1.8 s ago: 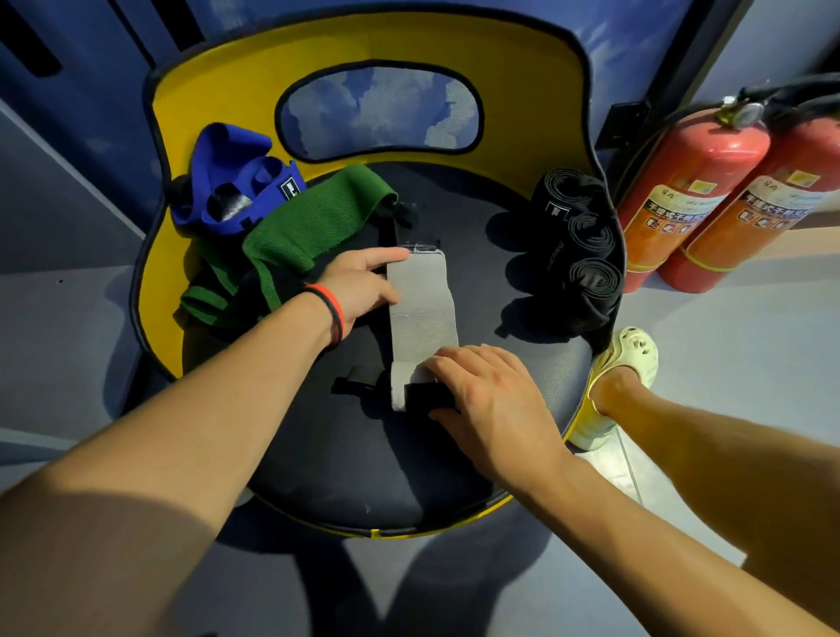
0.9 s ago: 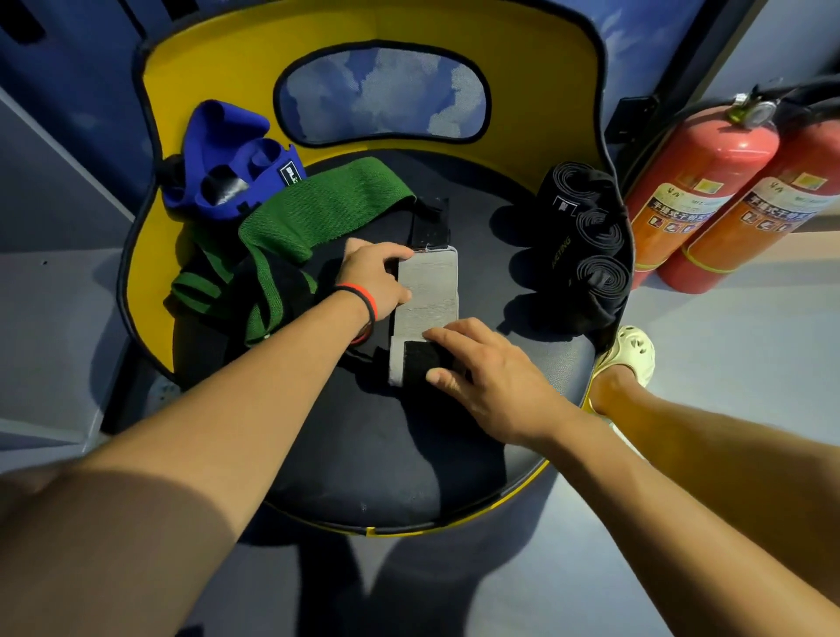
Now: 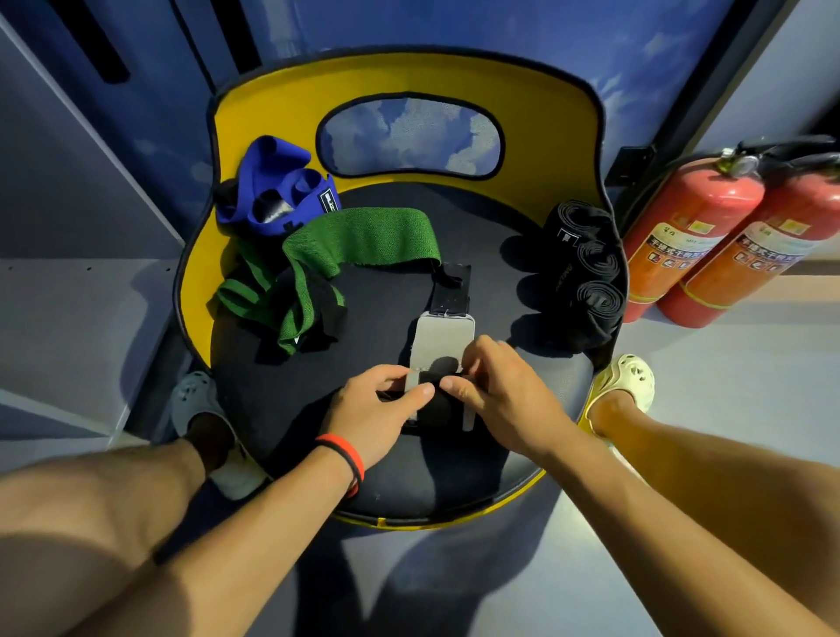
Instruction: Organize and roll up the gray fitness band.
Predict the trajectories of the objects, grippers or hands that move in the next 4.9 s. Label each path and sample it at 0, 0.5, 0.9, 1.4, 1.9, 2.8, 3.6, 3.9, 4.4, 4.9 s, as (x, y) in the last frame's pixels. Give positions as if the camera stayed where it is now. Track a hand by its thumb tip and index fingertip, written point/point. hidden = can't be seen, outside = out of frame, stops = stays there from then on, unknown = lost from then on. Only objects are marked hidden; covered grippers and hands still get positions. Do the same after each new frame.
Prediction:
gray fitness band with pink label: (441, 368) (437, 354) (442, 355) (461, 406) (467, 397) (462, 374) (465, 382) (464, 392) (468, 388) (456, 402)
green fitness band: (331, 243) (331, 243) (331, 243) (331, 243) (331, 243) (355, 236) (345, 235) stops
left hand: (428, 386)/(416, 371) (437, 352)/(418, 367) (433, 346)/(412, 378) (439, 407)/(436, 404) (458, 401)/(451, 372) (372, 316)/(424, 281) (427, 361)/(431, 379) (449, 351)/(453, 359) (439, 349)/(441, 351) (447, 353)/(435, 367)
right hand: (444, 379)/(465, 371) (454, 428)/(448, 370) (453, 413)/(453, 365) (471, 428)/(456, 392) (474, 378)/(481, 369) (468, 409)/(475, 347) (469, 418)/(470, 352) (466, 423)/(457, 359) (472, 414)/(460, 351) (464, 424)/(447, 363)

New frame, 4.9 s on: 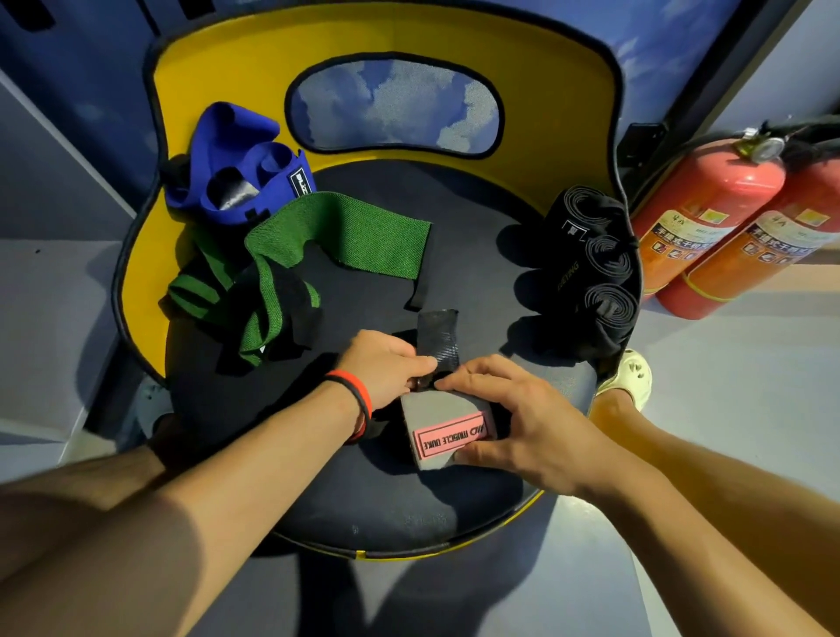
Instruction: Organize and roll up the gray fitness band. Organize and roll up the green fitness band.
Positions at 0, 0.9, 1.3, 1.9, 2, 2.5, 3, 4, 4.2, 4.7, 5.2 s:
gray fitness band with pink label: (445, 423) (462, 422) (462, 417) (468, 410) (466, 405) (448, 399) (451, 357) (473, 284) (484, 217) (537, 175) (538, 182)
left hand: (436, 363)/(422, 380) (435, 369)/(439, 389) (429, 373)/(441, 373) (453, 411)/(471, 374) (453, 439)/(467, 377) (446, 413)/(443, 359) (455, 405)/(440, 310) (482, 329)/(449, 253) (492, 264)/(457, 200) (538, 208)/(517, 158) (517, 225)/(509, 163)
right hand: (454, 451)/(436, 379) (466, 448)/(454, 374) (468, 441)/(497, 387) (467, 437)/(497, 386) (463, 432)/(495, 385) (454, 405)/(445, 354) (463, 386)/(485, 325) (491, 319)/(508, 251) (524, 261)/(535, 228) (547, 252)/(559, 212) (549, 249)/(560, 205)

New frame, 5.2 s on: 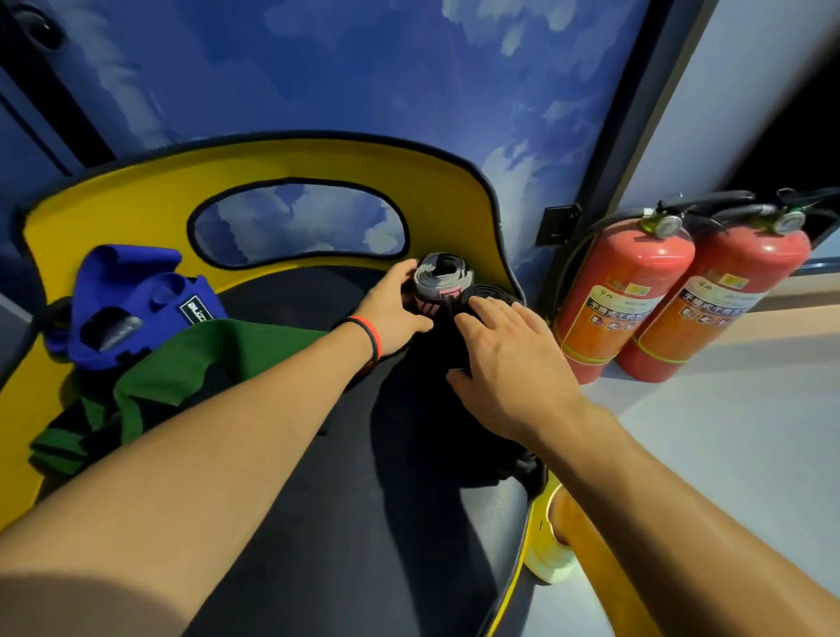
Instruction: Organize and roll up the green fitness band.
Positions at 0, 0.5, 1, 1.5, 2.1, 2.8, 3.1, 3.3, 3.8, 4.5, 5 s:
green fitness band: (203, 357) (203, 357) (203, 354) (242, 375) (309, 389) (305, 374) (308, 386) (314, 401) (338, 431) (262, 430) (271, 433)
green fitness band: (72, 436) (72, 436) (72, 436) (72, 436) (134, 433) (130, 424) (133, 430) (128, 431) (80, 410) (64, 427) (64, 427)
left hand: (428, 327)/(415, 265) (241, 388)/(250, 363) (148, 400)/(137, 396) (175, 427)/(207, 387) (205, 491)/(221, 417) (186, 437)/(209, 422) (168, 446)/(190, 429) (159, 443)/(182, 427) (89, 441)/(101, 442) (190, 403)/(194, 413) (221, 446)/(204, 423)
right hand: (442, 362)/(453, 312) (290, 409)/(298, 348) (159, 412)/(184, 393) (237, 415)/(238, 419) (322, 413)/(331, 425) (292, 417)/(309, 430) (294, 422)/(311, 433) (291, 424)/(306, 438) (351, 377)/(357, 400) (253, 431)/(246, 428) (263, 414)/(257, 414)

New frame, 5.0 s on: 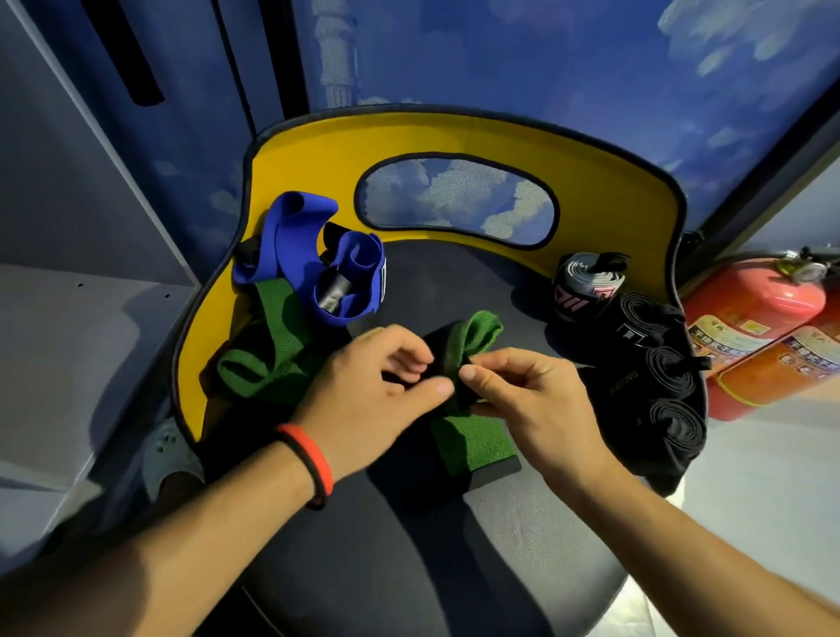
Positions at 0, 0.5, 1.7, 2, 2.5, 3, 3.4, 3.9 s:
green fitness band: (466, 387) (466, 403) (506, 452) (488, 438) (500, 411) (515, 351) (490, 400) (514, 410)
left hand: (443, 389)/(428, 366) (443, 386)/(426, 401) (465, 466)/(461, 469) (444, 417)/(453, 394) (442, 353)/(470, 301) (463, 296)/(495, 220) (440, 313)/(446, 264) (460, 317)/(474, 323)
right hand: (468, 369)/(464, 367) (456, 380)/(448, 383) (498, 331)/(499, 337) (511, 342)/(510, 307) (514, 366)/(500, 351) (500, 379)/(501, 378) (487, 362)/(500, 355) (485, 449)/(496, 454)

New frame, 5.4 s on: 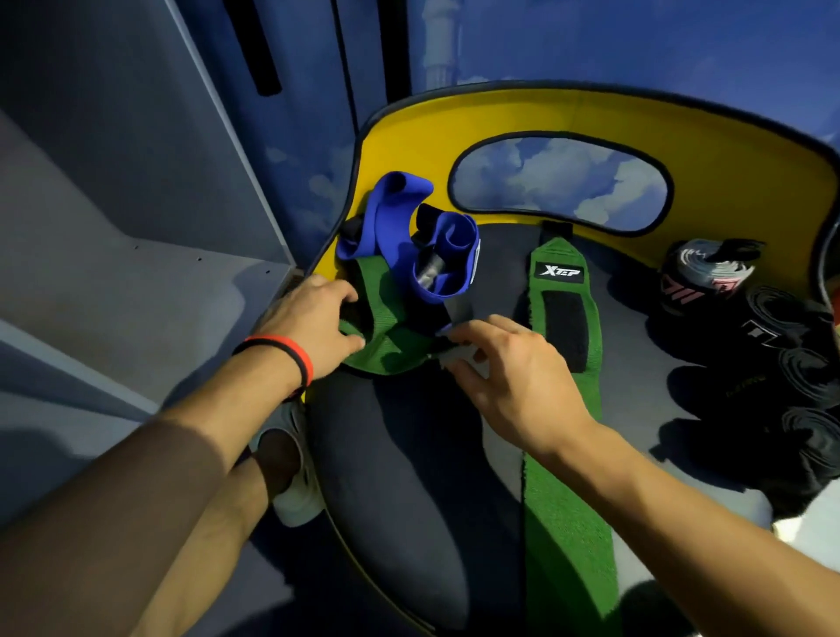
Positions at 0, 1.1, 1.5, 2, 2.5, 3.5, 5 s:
green fitness band: (567, 453) (567, 453) (567, 453) (567, 453) (567, 453) (567, 453) (564, 410)
green fitness band: (381, 326) (435, 331) (451, 341) (501, 350) (526, 367) (542, 398) (463, 358)
left hand: (365, 337)/(355, 297) (416, 317)/(429, 330) (425, 302)/(421, 286) (380, 285)/(376, 266) (373, 295)/(394, 249) (537, 379)/(524, 372) (474, 305)/(460, 295)
right hand: (451, 360)/(450, 338) (449, 358)/(461, 348) (473, 360)/(477, 350) (558, 367)/(569, 365) (618, 394)/(634, 404) (579, 386)/(595, 389) (542, 298)/(546, 285)

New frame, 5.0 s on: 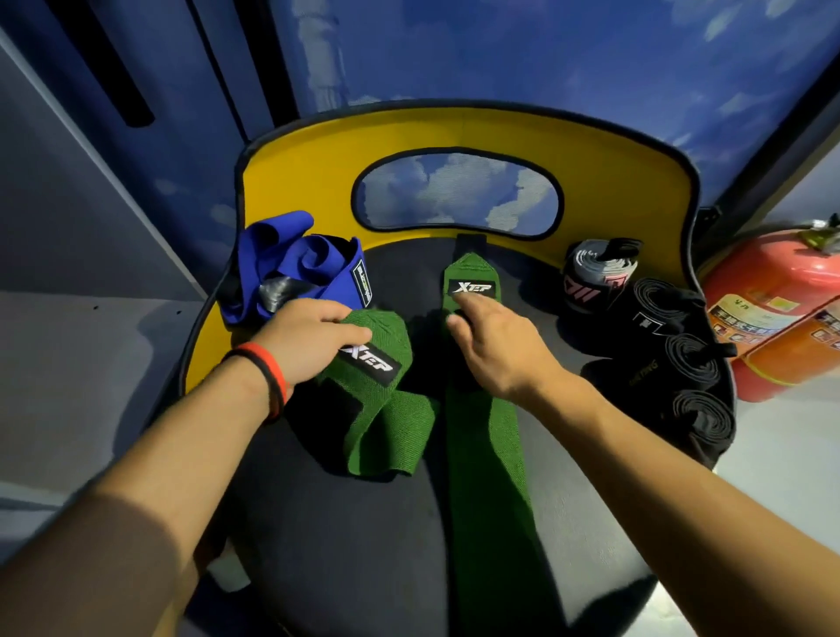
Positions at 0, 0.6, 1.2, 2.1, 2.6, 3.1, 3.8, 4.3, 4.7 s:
green fitness band: (483, 427) (522, 478) (523, 481) (488, 428) (496, 427) (497, 429) (488, 428) (487, 454) (517, 451)
green fitness band: (374, 391) (387, 392) (392, 388) (438, 363) (331, 400) (336, 402) (329, 400) (442, 314) (464, 343)
left hand: (380, 334)/(368, 323) (388, 339)/(387, 318) (403, 323)/(396, 313) (448, 297)/(453, 289) (446, 297)/(464, 290) (472, 291)/(474, 289) (453, 304)/(451, 295) (434, 278)/(452, 294) (430, 289)/(435, 283)
right hand: (450, 316)/(456, 300) (496, 384)/(497, 379) (491, 384)/(500, 365) (509, 307)/(497, 291) (510, 298)/(504, 284) (510, 294)/(508, 281) (480, 296)/(486, 276) (425, 333)/(452, 281) (499, 289)/(473, 293)

